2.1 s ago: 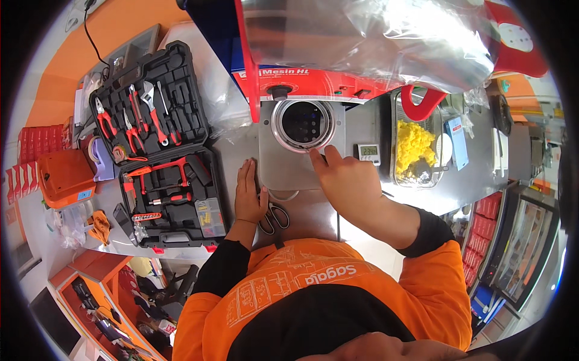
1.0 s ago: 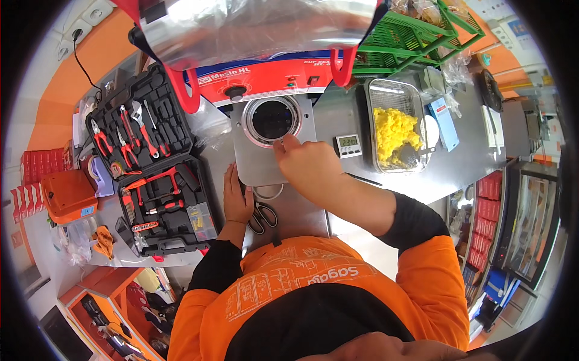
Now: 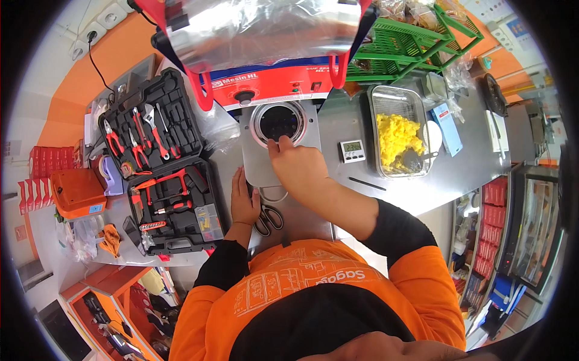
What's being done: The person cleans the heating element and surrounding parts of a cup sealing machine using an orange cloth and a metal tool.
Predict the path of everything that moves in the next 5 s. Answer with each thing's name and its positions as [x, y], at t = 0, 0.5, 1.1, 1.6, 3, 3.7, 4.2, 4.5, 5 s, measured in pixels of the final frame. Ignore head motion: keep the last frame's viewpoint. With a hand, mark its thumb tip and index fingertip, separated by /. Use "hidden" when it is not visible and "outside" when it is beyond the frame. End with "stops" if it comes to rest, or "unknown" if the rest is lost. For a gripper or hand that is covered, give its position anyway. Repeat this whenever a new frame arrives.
thin metal tool: [285, 146] [291, 146] [289, 148] [287, 150] hidden hidden hidden hidden [311, 142]
left hand: [255, 190]/[244, 169] [255, 190]/[244, 169] [261, 177]/[261, 172] [260, 178]/[255, 172] [261, 180]/[256, 174] [262, 181]/[257, 175] [264, 179]/[256, 176] [266, 177]/[260, 176] [271, 176]/[264, 174]
right hand: [287, 164]/[277, 142] [320, 157]/[299, 145] [311, 150]/[297, 144] [304, 165]/[291, 150] [297, 153]/[290, 149] [297, 158]/[289, 149] [285, 164]/[285, 149] [282, 162]/[282, 148] [321, 151]/[326, 141]

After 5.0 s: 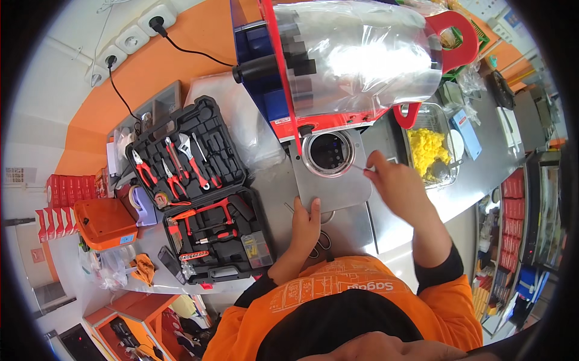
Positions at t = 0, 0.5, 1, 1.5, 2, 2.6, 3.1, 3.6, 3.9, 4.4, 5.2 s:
thin metal tool: [360, 168] [368, 149] [351, 174] [330, 185] [330, 182] [330, 181] [332, 176] [334, 179] [333, 176] [338, 172] hidden
left hand: [317, 200]/[309, 198] [318, 202]/[309, 197] [335, 196]/[334, 191] [328, 182]/[328, 188] [325, 191]/[327, 180] [326, 191]/[326, 184] [330, 190]/[331, 181] [332, 194]/[329, 190] [331, 189]/[328, 185] [337, 185]/[335, 180] [340, 181]/[334, 169]
right hand: [370, 175]/[373, 166] [382, 156]/[381, 150] [353, 207]/[355, 188] [338, 221]/[332, 192] [382, 203]/[373, 194] [372, 215]/[368, 209] [356, 180]/[350, 183] [356, 181]/[349, 183] [355, 181]/[348, 184] [355, 181]/[349, 185] [360, 172]/[357, 170]

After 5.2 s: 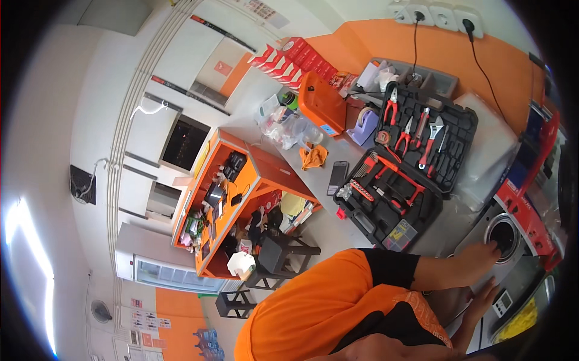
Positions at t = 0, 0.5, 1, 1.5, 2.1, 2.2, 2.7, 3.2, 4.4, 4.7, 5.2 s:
thin metal tool: hidden hidden hidden hidden hidden hidden [493, 274] [506, 285] [513, 260] stops
left hand: [484, 266]/[490, 255] [493, 280]/[501, 260] [479, 283]/[488, 267] [488, 282]/[490, 269] [494, 279]/[499, 266] [493, 279]/[498, 266] [491, 280]/[493, 268] [476, 306]/[496, 290] [469, 243]/[469, 244] [470, 243]/[470, 239] [471, 243]/[471, 240]
right hand: [493, 280]/[492, 278] [495, 285]/[494, 276] [489, 278]/[484, 279] [484, 279]/[481, 278] [480, 279]/[482, 272] [478, 280]/[480, 273] [488, 294]/[492, 287] [485, 300]/[491, 294] [516, 274]/[517, 272] [515, 265]/[515, 262] [513, 271]/[513, 267]

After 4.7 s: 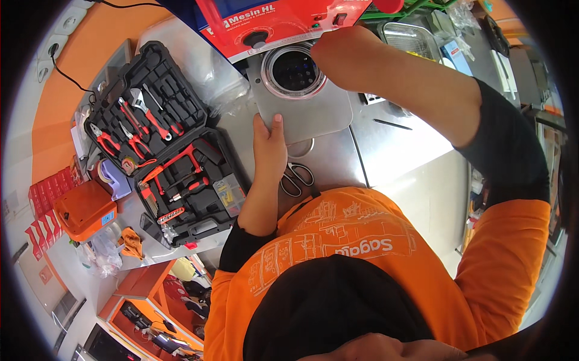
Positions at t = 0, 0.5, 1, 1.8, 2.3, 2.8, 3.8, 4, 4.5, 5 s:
thin metal tool: [331, 66] [329, 66] [327, 66] [331, 67] [322, 67] [312, 67] hidden hidden [338, 75] [345, 74]
left hand: [278, 114]/[274, 111] [278, 113]/[276, 111] [280, 113]/[278, 113] [278, 114]/[277, 113] [280, 113]/[277, 111] [283, 114]/[279, 114] [286, 115]/[278, 117] [286, 114]/[278, 116] [288, 115]/[280, 119] [288, 118]/[281, 122]
right hand: [341, 65]/[337, 63] [347, 71]/[341, 68] [347, 63]/[341, 62] [347, 64]/[345, 67] [350, 64]/[349, 65] [342, 70]/[338, 69] [336, 76]/[336, 76] [339, 73]/[336, 71] [357, 70]/[350, 69] [358, 71]/[357, 61]

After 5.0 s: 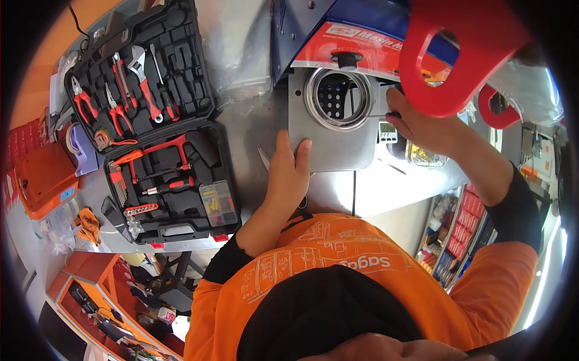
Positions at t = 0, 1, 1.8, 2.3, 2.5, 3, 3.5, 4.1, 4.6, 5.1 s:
thin metal tool: [380, 116] [356, 119] [357, 117] [345, 126] [354, 120] [349, 119] [360, 119] [362, 118] [359, 118] [369, 121]
right hand: [394, 119]/[397, 108] [383, 119]/[375, 106] [380, 120]/[370, 110] [380, 129]/[376, 127] [374, 119]/[368, 114] [375, 114]/[368, 100] [376, 124]/[369, 107] [376, 113]/[374, 107] [365, 112]/[372, 109] [377, 121]/[388, 119]

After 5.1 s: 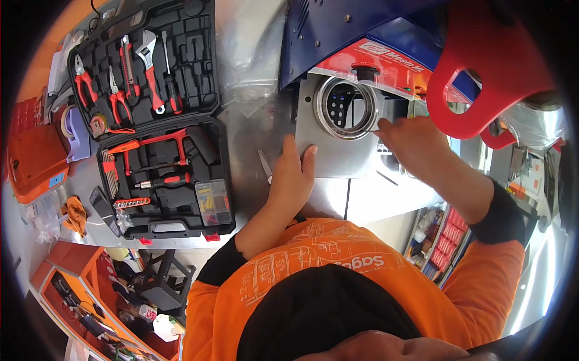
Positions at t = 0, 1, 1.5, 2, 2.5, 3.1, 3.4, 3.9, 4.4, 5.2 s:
thin metal tool: [371, 132] [363, 179] [367, 178] [359, 187] hidden hidden hidden hidden [399, 119] [360, 92]
left hand: [314, 148]/[298, 144] [342, 181]/[344, 176] [307, 155]/[302, 154] [347, 189]/[338, 185] [299, 156]/[281, 144] [305, 161]/[283, 145] [305, 161]/[281, 144] [305, 160]/[282, 143] [297, 156]/[274, 140] [288, 156]/[263, 142]
right hand: [379, 133]/[390, 132] [376, 183]/[386, 179] [383, 183]/[389, 183] [375, 186]/[383, 184] [386, 146]/[374, 132] [376, 142]/[364, 132] [365, 140]/[355, 127] [380, 150]/[372, 140] [410, 146]/[404, 129] [363, 119]/[364, 109]

